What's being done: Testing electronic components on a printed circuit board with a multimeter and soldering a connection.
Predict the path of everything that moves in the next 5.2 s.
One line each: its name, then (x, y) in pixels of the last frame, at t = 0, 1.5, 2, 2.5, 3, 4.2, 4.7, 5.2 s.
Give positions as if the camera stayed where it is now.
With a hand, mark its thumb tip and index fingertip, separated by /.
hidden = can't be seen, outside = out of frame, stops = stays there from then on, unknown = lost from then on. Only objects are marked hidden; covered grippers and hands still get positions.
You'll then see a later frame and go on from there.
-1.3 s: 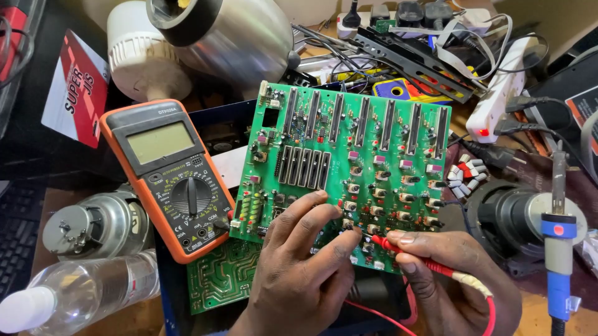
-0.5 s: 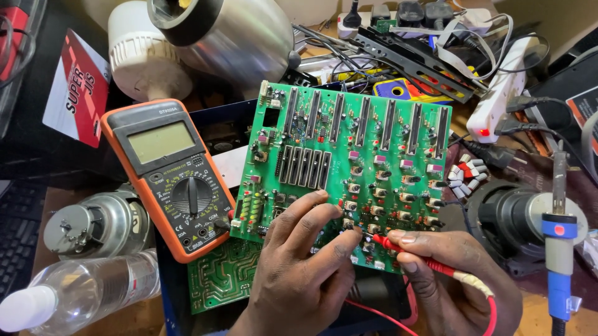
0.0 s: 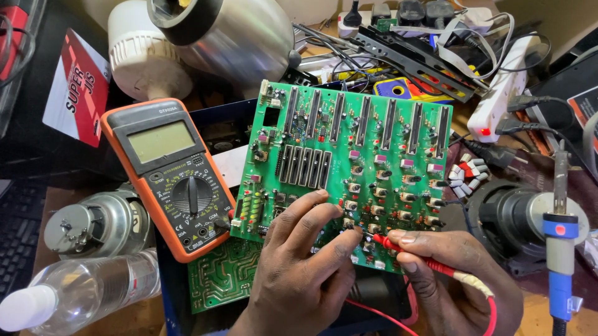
red multimeter test probe: (426, 262) (433, 259) (451, 277) (456, 291) (468, 288) (422, 256) (424, 253) (419, 260)
left hand: (346, 250)/(358, 237) (355, 247)/(361, 234) (351, 256)/(367, 246) (355, 263)/(365, 252) (355, 240)/(359, 235) (348, 243)/(347, 237) (349, 241)/(350, 239) (348, 240)/(352, 240)
right hand: (406, 253)/(405, 242) (413, 251)/(407, 242) (430, 273)/(419, 260) (432, 286)/(422, 267) (449, 281)/(441, 270) (403, 253)/(403, 244) (408, 250)/(407, 239) (400, 259)/(396, 243)

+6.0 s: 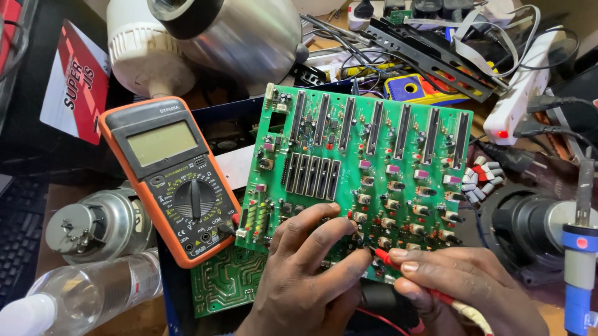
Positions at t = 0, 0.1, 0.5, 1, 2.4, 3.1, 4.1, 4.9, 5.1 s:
red multimeter test probe: (429, 288) (429, 289) (428, 288) (433, 285) (405, 234) (407, 232) (414, 242) (428, 247) (480, 309)
left hand: (357, 273)/(367, 258) (358, 274)/(368, 259) (361, 279)/(370, 260) (364, 284)/(369, 260) (358, 278)/(370, 262) (360, 273)/(372, 258) (365, 264)/(372, 252) (368, 253)/(368, 247) (368, 248)/(365, 242)
right hand: (407, 285)/(402, 265) (403, 281)/(399, 264) (414, 287)/(399, 271) (417, 280)/(407, 263) (389, 246)/(391, 238) (392, 245)/(387, 237) (398, 249)/(394, 241) (405, 255)/(406, 244) (447, 307)/(446, 283)

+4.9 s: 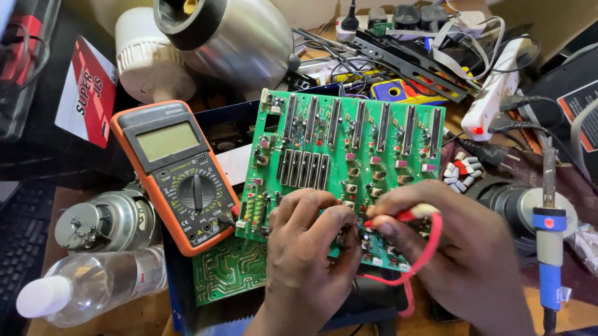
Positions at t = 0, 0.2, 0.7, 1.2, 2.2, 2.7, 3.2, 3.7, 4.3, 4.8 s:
red multimeter test probe: (400, 217) (444, 266) (427, 263) (422, 256) (422, 256) (408, 260) (416, 257) (418, 254) (425, 255) (425, 255)
right hand: (381, 225)/(382, 217) (418, 267)/(417, 247) (418, 264)/(410, 255) (405, 255)/(406, 251) (402, 257)/(405, 250) (397, 259)/(391, 254) (396, 251)/(402, 246) (397, 248)/(402, 243) (401, 251)/(407, 243) (401, 249)/(408, 244)

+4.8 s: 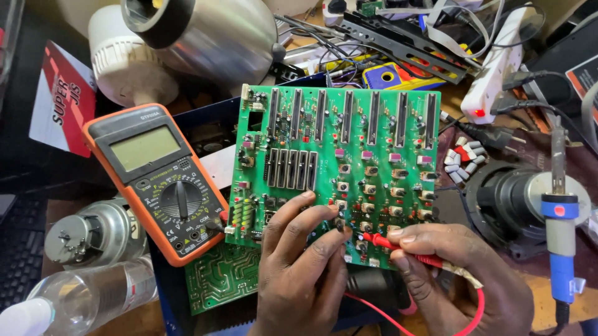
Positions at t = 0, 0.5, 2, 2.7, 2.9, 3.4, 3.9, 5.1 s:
red multimeter test probe: (420, 258) (419, 258) (431, 275) (412, 262) (412, 260) (411, 260) (409, 262) (420, 261)
right hand: (395, 252)/(402, 247) (398, 254)/(405, 246) (417, 274)/(414, 267) (396, 262)/(393, 254) (402, 262)/(390, 252) (404, 261)/(394, 253) (402, 276)/(390, 255) (401, 253)/(401, 253)

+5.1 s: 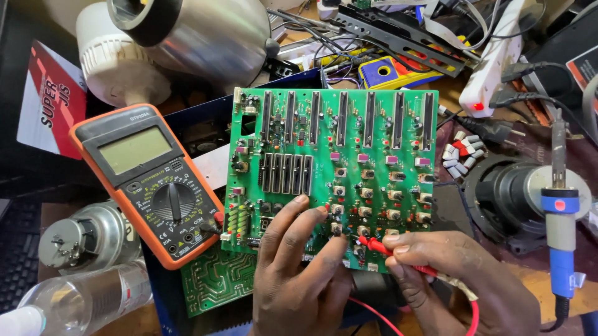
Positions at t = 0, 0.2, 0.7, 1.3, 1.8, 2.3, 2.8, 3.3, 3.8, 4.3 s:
red multimeter test probe: (415, 266) (414, 264) (386, 224) (357, 200) (358, 203) (362, 197) (454, 233) (439, 267) (442, 278) (440, 279)
left hand: (337, 259)/(343, 245) (337, 253)/(343, 246) (334, 261)/(342, 248) (340, 262)/(345, 249) (338, 261)/(346, 249) (341, 261)/(344, 249) (341, 263)/(347, 245) (337, 259)/(346, 242) (354, 252)/(347, 239) (351, 246)/(340, 258)
right hand: (395, 257)/(395, 259) (398, 258)/(397, 255) (384, 232)/(375, 177) (360, 202)/(340, 132) (372, 197)/(333, 147) (361, 199)/(338, 168) (464, 234)/(483, 188) (445, 274)/(454, 243) (464, 303)/(464, 272) (450, 313)/(457, 283)

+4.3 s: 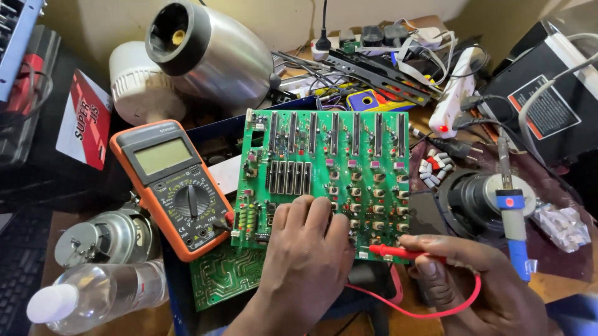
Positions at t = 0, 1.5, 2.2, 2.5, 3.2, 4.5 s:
red multimeter test probe: (416, 256) (378, 173) stops
blue and grey soldering iron: (510, 206) (543, 250) (428, 301) (420, 294) (422, 289) (424, 286)
left hand: (344, 229)/(335, 237) (336, 249)/(340, 223) (313, 264)/(324, 244) (311, 264)/(323, 244) (311, 264)/(325, 244) (314, 263)/(328, 243)
right hand: (421, 269)/(425, 246) (571, 244)/(549, 302) (483, 335)/(452, 308) (466, 323)/(444, 297) (471, 320)/(444, 293) (471, 315)/(446, 294)

